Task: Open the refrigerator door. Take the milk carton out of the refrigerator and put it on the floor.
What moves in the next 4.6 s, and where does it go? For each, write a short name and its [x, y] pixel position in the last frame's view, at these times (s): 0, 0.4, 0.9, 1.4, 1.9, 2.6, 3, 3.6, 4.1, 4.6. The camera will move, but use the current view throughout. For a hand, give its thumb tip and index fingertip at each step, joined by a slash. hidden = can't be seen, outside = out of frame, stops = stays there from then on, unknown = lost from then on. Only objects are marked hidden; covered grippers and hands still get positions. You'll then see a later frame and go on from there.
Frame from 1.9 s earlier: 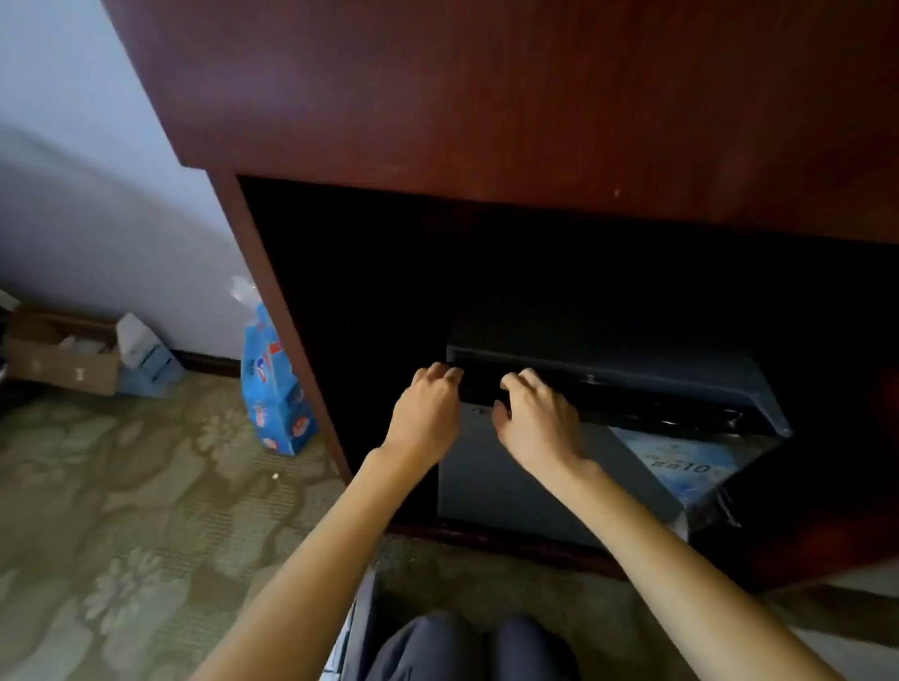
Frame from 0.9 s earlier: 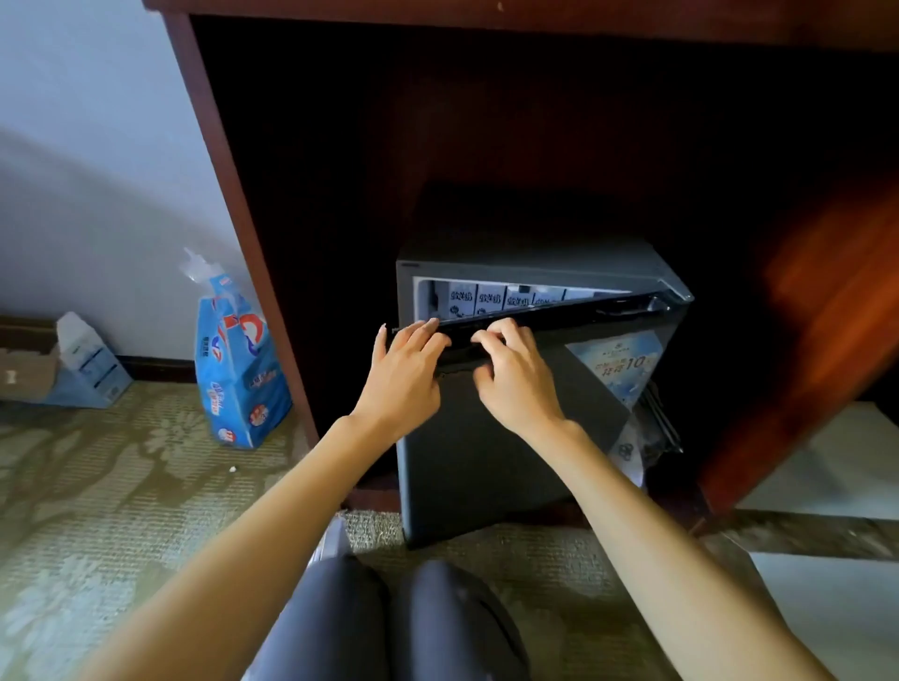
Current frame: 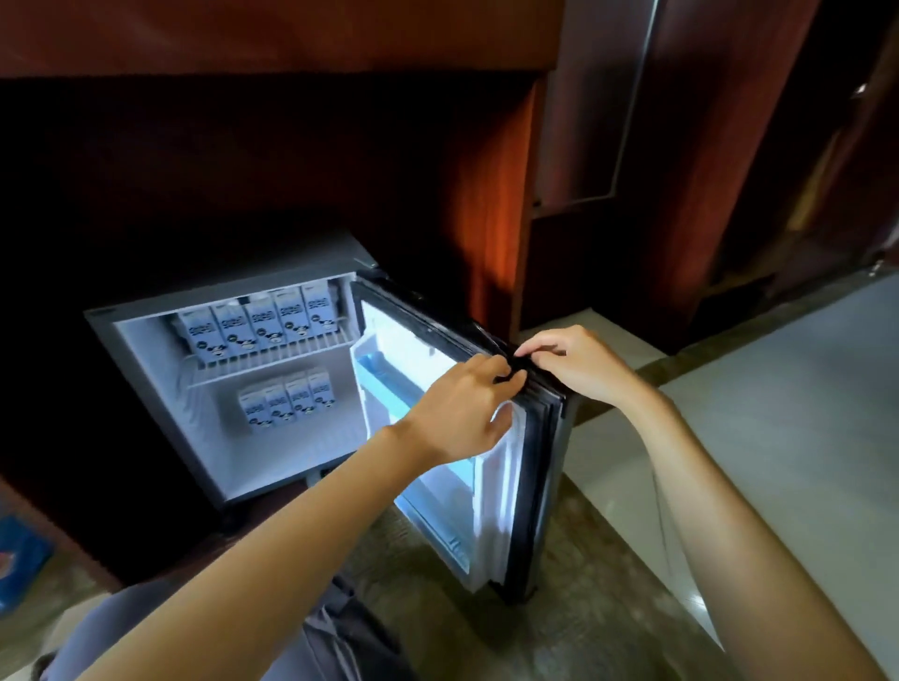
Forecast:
mini fridge door: [449, 442] [467, 406] [498, 374] stops
blue and white milk carton: [204, 334] [204, 334] [204, 334] [204, 334] [205, 336] [212, 364] [216, 365] [365, 428] [616, 612] outside
blue and white milk carton: [235, 327] [235, 327] [235, 327] [235, 327] [229, 329] [234, 355] [239, 357] [391, 426] [650, 623] outside
left hand: [503, 410]/[508, 390] [521, 340]/[547, 301] [404, 339]/[418, 329] [221, 396]/[227, 389] [194, 349]/[186, 304] [202, 403]/[202, 362] [203, 383]/[202, 361] [347, 430]/[348, 414] [597, 607]/[612, 573] outside
right hand: [539, 355]/[512, 358] [596, 319]/[585, 297] [488, 325]/[483, 312] [295, 391]/[285, 374] [243, 345]/[231, 301] [259, 373]/[232, 338] [261, 375]/[243, 353] [398, 435]/[393, 411] [646, 634]/[646, 597] outside

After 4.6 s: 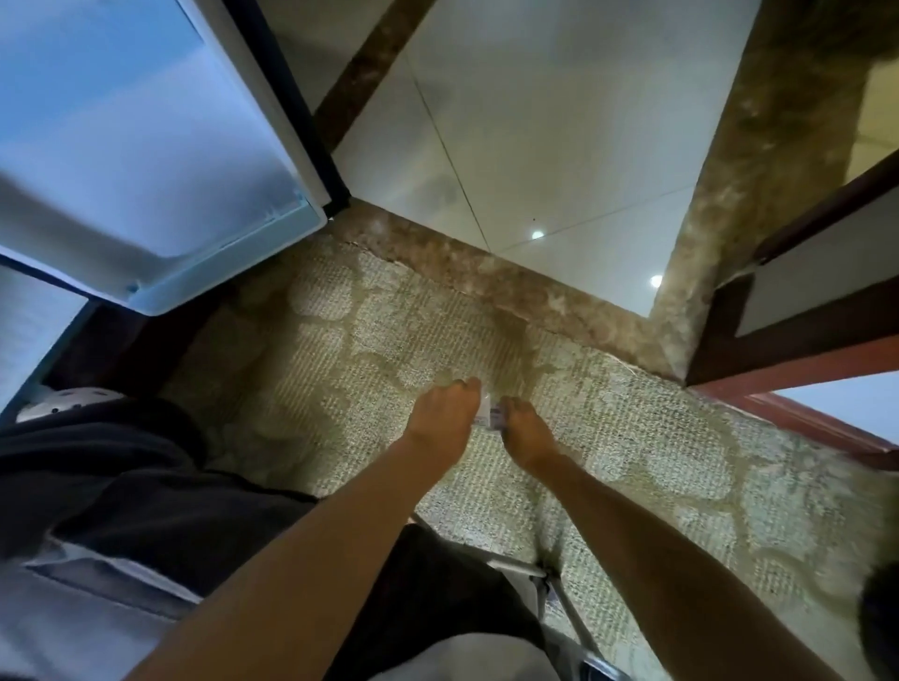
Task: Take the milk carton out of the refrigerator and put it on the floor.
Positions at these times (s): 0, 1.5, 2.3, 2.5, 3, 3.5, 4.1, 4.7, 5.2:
blue and white milk carton: [480, 410] [495, 388] hidden hidden hidden hidden hidden [504, 388] [504, 388]
blue and white milk carton: outside outside outside outside outside outside outside [197, 290] [498, 393]
blue and white milk carton: outside outside outside outside outside outside outside [208, 284] [569, 389]
left hand: [458, 412]/[470, 377] [453, 387]/[452, 363] outside outside outside outside outside [111, 327]/[131, 283] [471, 398]/[484, 357]
right hand: [512, 424]/[498, 407] [487, 392]/[507, 358] outside outside outside outside outside [221, 299]/[213, 245] [561, 396]/[576, 359]

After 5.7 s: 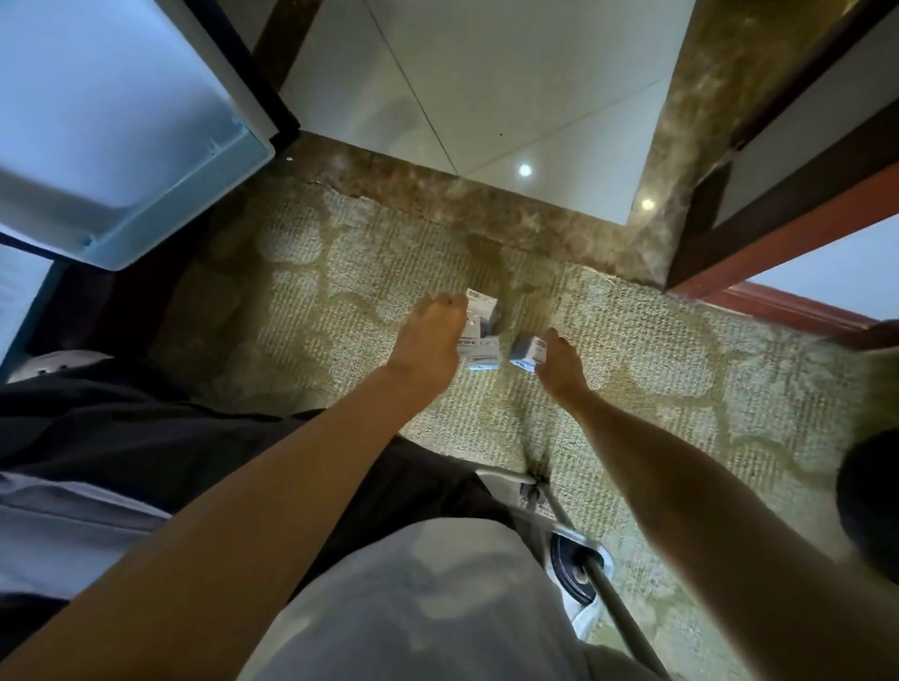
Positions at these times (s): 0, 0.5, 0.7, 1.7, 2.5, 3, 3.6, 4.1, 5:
blue and white milk carton: [468, 334] [465, 330] [465, 310] [535, 309] stops
left hand: [440, 334]/[455, 304] [442, 328]/[455, 298] [441, 307]/[454, 275] [462, 303]/[465, 278] [327, 188]/[334, 177] outside outside outside outside
right hand: [545, 358]/[545, 335] [504, 347]/[506, 310] [471, 329]/[455, 280] [538, 323]/[551, 302] [405, 189]/[403, 170] outside outside outside outside

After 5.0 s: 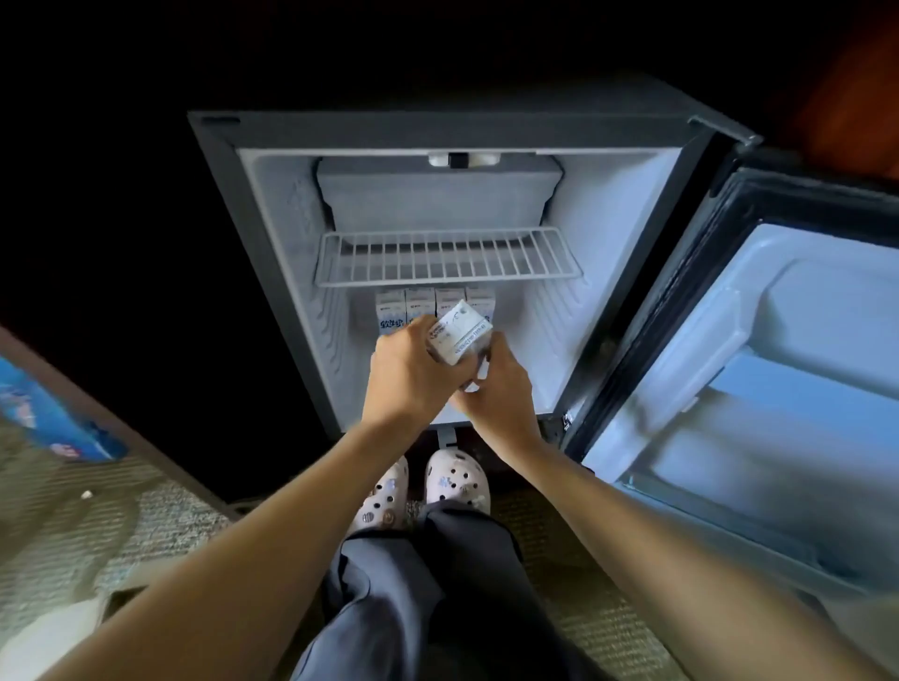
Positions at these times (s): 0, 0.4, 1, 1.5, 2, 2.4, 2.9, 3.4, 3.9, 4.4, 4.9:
blue and white milk carton: [459, 337] [415, 358] [420, 349] [434, 358] [485, 380] [773, 545] outside outside outside outside outside
blue and white milk carton: [480, 303] [480, 303] [480, 313] [484, 334] [550, 392] [851, 585] outside outside outside outside outside
left hand: [470, 348]/[451, 334] [423, 363]/[405, 349] [423, 358]/[412, 345] [434, 368]/[424, 352] [487, 390]/[468, 365] [775, 548]/[715, 502] outside outside outside outside outside
right hand: [446, 375]/[467, 348] [472, 388]/[470, 351] [493, 343]/[489, 304] [493, 343]/[493, 321] [544, 388]/[563, 373] [855, 605]/outside outside outside outside outside outside

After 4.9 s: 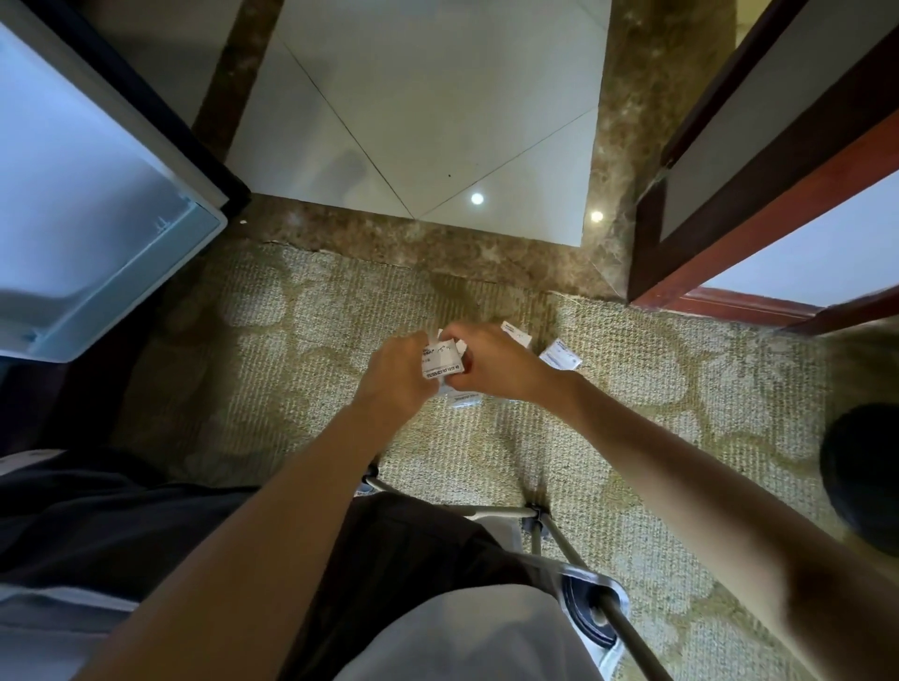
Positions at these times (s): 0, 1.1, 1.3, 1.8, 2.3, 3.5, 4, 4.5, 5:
blue and white milk carton: [442, 361] [405, 388] stops
left hand: [433, 376]/[426, 351] [352, 372]/[349, 365] [313, 359]/[313, 353] outside outside outside outside outside outside
right hand: [451, 379]/[444, 350] [418, 385]/[410, 365] [393, 376]/[388, 358] outside outside outside outside outside outside

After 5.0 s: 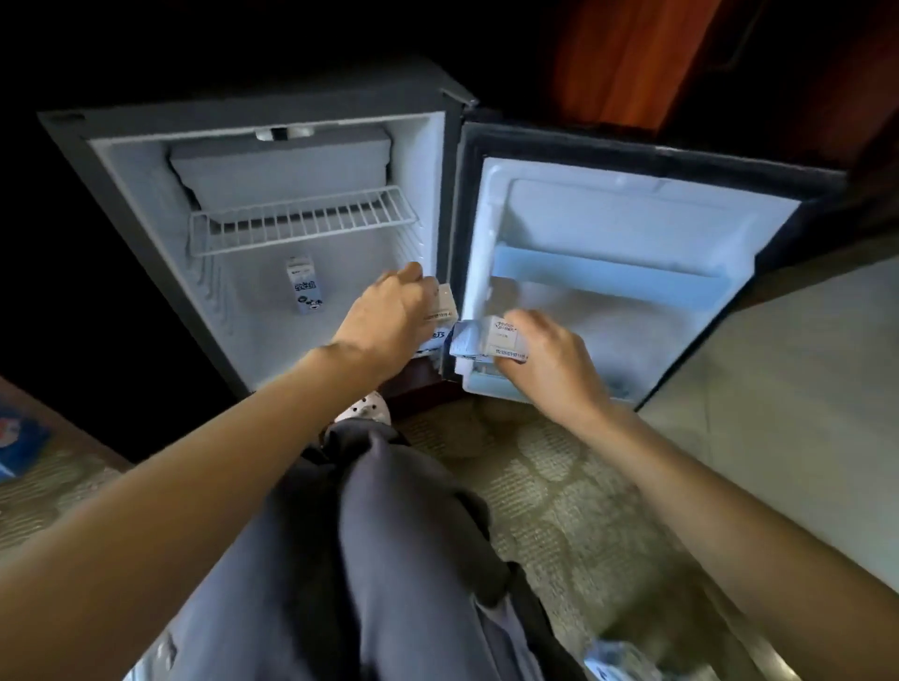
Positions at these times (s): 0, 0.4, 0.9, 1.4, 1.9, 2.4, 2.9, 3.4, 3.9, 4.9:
blue and white milk carton: [438, 313] [670, 450] [670, 558] [642, 563] [644, 562] [593, 575] [575, 596] [581, 601] [581, 601] hidden
blue and white milk carton: [489, 340] [696, 469] [640, 602] [626, 602] [632, 605] [637, 609] [637, 609] [637, 609] [637, 609] hidden
left hand: [427, 315]/[423, 307] [657, 437]/[657, 416] [658, 551]/[656, 530] [632, 560]/[633, 530] [632, 567]/[637, 547] [593, 537]/[595, 508] [585, 527]/[581, 520] [603, 481]/[602, 486] [433, 335]/[438, 330] [281, 305]/[278, 292]
right hand: [502, 354]/[504, 323] [725, 496]/[730, 465] [658, 606]/[664, 596] [653, 614]/[652, 606] [643, 604]/[637, 554] [592, 591]/[602, 562] [592, 616]/[595, 583] [611, 574]/[618, 566] [474, 360]/[474, 355] [316, 295]/[299, 258]

